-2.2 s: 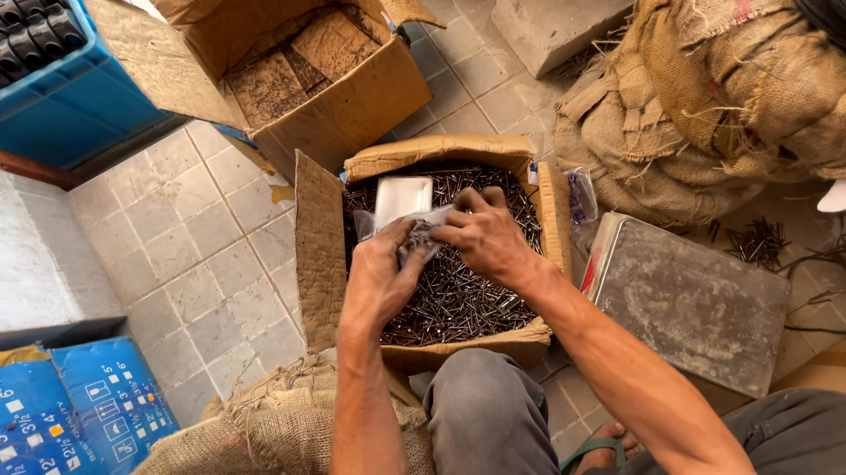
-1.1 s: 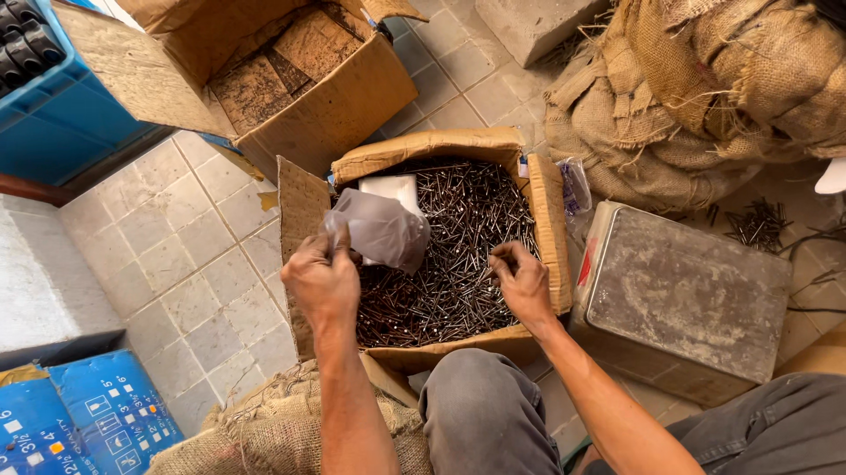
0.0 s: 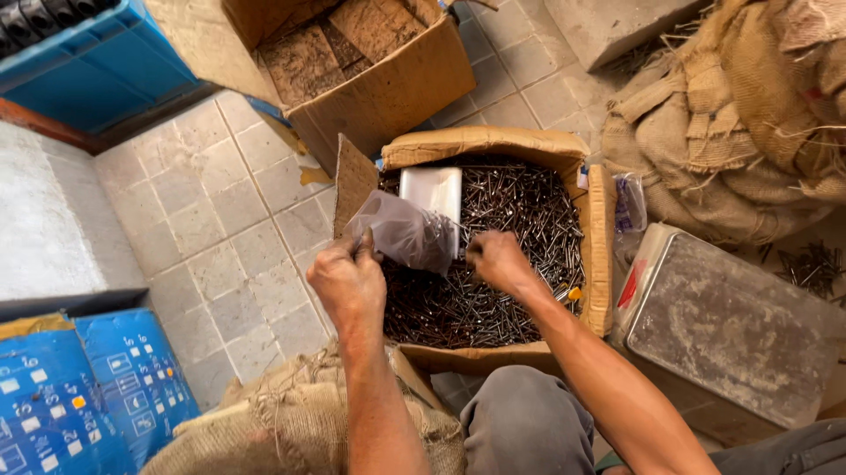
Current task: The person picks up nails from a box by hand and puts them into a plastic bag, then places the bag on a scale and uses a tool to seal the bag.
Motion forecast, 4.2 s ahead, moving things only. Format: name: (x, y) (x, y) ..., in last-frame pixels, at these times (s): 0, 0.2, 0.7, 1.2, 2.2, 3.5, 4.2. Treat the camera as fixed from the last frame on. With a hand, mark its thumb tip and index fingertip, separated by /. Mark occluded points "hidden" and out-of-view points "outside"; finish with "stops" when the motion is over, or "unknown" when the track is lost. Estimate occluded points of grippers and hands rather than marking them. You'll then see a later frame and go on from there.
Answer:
clear plastic bag of nails: (407, 232) (404, 233) (408, 234) (465, 221) (457, 227) (460, 234) (457, 242)
left hand: (367, 234)/(376, 248) (370, 236)/(378, 252) (374, 236)/(381, 252) (478, 253)/(487, 249) (500, 243)/(508, 222) (505, 245)/(518, 228) (418, 242)/(429, 218)
right hand: (470, 263)/(466, 262) (454, 243)/(449, 250) (456, 255)/(451, 255) (504, 215)/(531, 180) (496, 237)/(481, 247) (481, 232)/(464, 231) (567, 238)/(577, 219)

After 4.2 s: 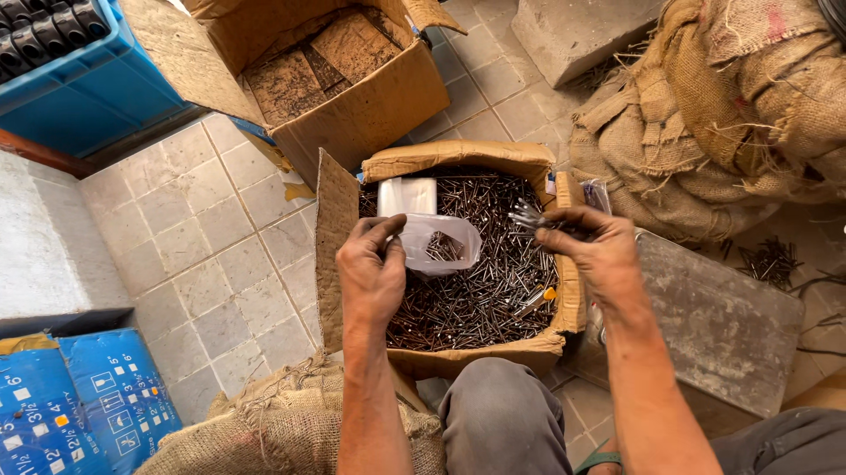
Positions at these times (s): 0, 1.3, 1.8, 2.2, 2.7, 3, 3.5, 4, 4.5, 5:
clear plastic bag of nails: (436, 244) (742, 310) (693, 309) (685, 310) (685, 310) (701, 312) (832, 347) (800, 356) (807, 363) (779, 338)
left hand: (398, 243)/(407, 221) (845, 330)/(824, 330) (694, 299)/(695, 305) (688, 301)/(648, 243) (677, 286)/(634, 238) (678, 272)/(663, 275) (804, 337)/(780, 341) (785, 335)/(767, 339) (813, 372)/(815, 346) (835, 361)/(813, 313)
right hand: (535, 234)/(543, 216) (793, 317)/(749, 301) (750, 314)/(745, 317) (768, 338)/(753, 340) (750, 337)/(741, 341) (746, 332)/(736, 333) outside outside outside (814, 348)/(812, 347)

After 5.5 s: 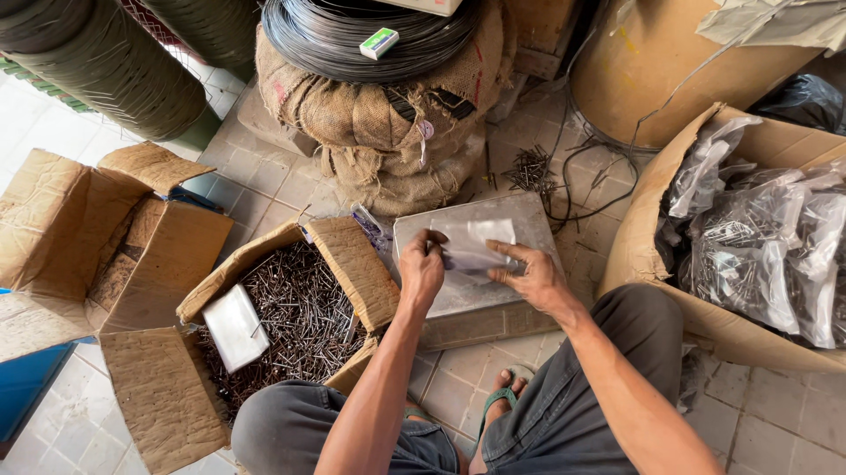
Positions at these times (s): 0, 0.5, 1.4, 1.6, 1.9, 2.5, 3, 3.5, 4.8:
clear plastic bag of nails: (476, 248) (474, 267) (475, 275) (476, 279) (479, 276) (474, 279) (482, 279) (487, 276) (488, 261)
metal stapler: (352, 327) (352, 327) (352, 327) (352, 327) (352, 327) (352, 327) (352, 327) (352, 327) (367, 297)
left hand: (441, 248)/(451, 242) (454, 266)/(453, 267) (454, 266)/(460, 255) (462, 284)/(458, 274) (462, 266)/(453, 282) (452, 263)/(446, 282) (479, 286)/(472, 260) (483, 279)/(482, 278) (481, 262)/(476, 267)
right hand: (482, 276)/(484, 248) (498, 267)/(506, 265) (491, 277)/(492, 278) (489, 269)/(497, 276) (490, 259)/(493, 270) (489, 279)/(486, 274) (483, 274)/(485, 271) (438, 277)/(430, 268) (342, 293)/(361, 307)

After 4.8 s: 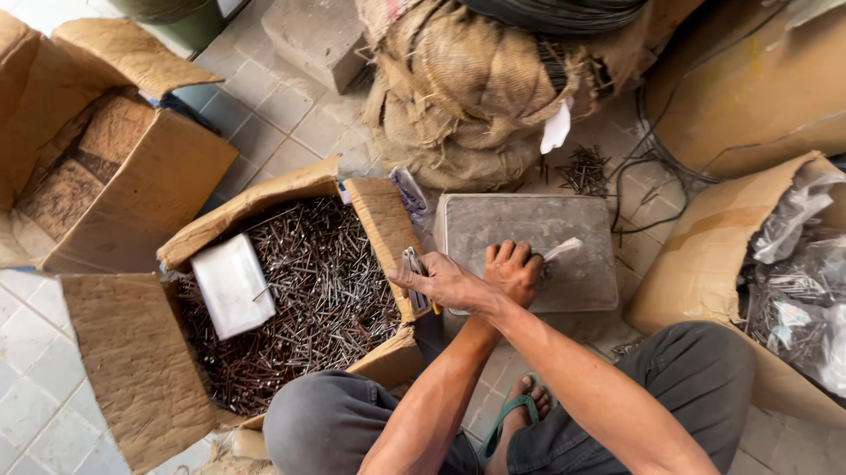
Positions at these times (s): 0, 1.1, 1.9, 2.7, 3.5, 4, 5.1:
clear plastic bag of nails: (545, 261) (551, 266) (548, 266) (534, 280) (508, 279) (520, 279) outside
metal stapler: (416, 280) (601, 241) (575, 247) (573, 238) (537, 245) (561, 245) outside
left hand: (546, 263)/(537, 266) (548, 269)/(534, 272) (543, 269)/(534, 276) (523, 280)/(518, 267) (506, 273)/(507, 273) (509, 273)/(511, 269) (508, 267)/(492, 247)
right hand: (395, 273)/(410, 291) (630, 210)/(598, 232) (574, 225)/(561, 246) (564, 219)/(560, 247) (525, 229)/(529, 258) (532, 286)/(527, 271) outside

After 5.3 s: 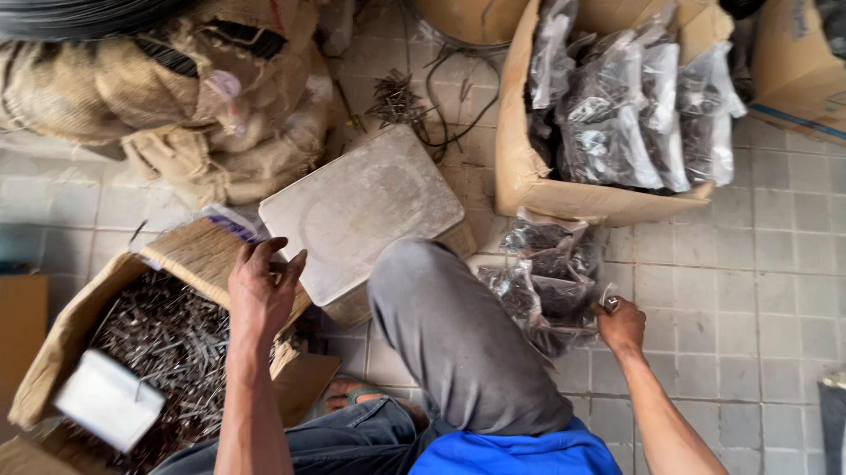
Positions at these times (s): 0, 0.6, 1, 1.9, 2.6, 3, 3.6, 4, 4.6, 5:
clear plastic bag: hidden hidden hidden outside (94, 440) (63, 446) (117, 432) (84, 453) (135, 374) (119, 369)
metal stapler: (611, 303) (282, 283) (213, 310) hidden (215, 316) stops
stack of flat plastic bags: (110, 400) (110, 400) (113, 396) (59, 409) stops
left hand: (301, 256)/(287, 243) (104, 358)/(84, 353) (133, 412)/(114, 431) outside (40, 432)/(84, 421) outside (121, 468)/(125, 468) outside/(93, 472) (150, 412)/(143, 405) (115, 417)/(132, 401)
right hand: (593, 303)/(604, 317) (277, 308)/(268, 281) (227, 332)/(199, 321) outside (64, 467)/(82, 437) (77, 423)/(98, 408) (85, 399)/(99, 392) (58, 405)/(70, 404) (266, 390)/(228, 384) (256, 410)/(228, 383)

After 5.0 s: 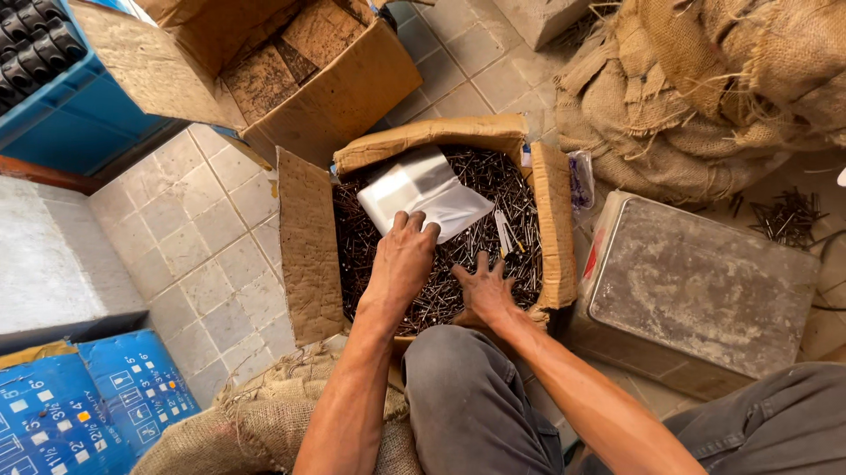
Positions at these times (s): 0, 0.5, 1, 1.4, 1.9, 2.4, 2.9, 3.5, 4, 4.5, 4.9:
handful of nails: hidden hidden hidden hidden (497, 254) (458, 219) (450, 221) stops
left hand: (418, 239)/(431, 239) (432, 238)/(449, 236) (432, 241)/(446, 237) (431, 234)/(446, 235) (437, 236)/(447, 241) (440, 245)/(449, 253) (448, 244)/(455, 246) stops
right hand: (456, 322)/(454, 281) (469, 302)/(453, 275) (469, 287)/(459, 276) (488, 290)/(464, 279) (495, 267)/(493, 251) (468, 235)/(456, 213) (473, 228)/(469, 203) (475, 321)/(458, 269) (499, 318)/(471, 269) (479, 316)/(477, 266) (480, 304)/(470, 268)

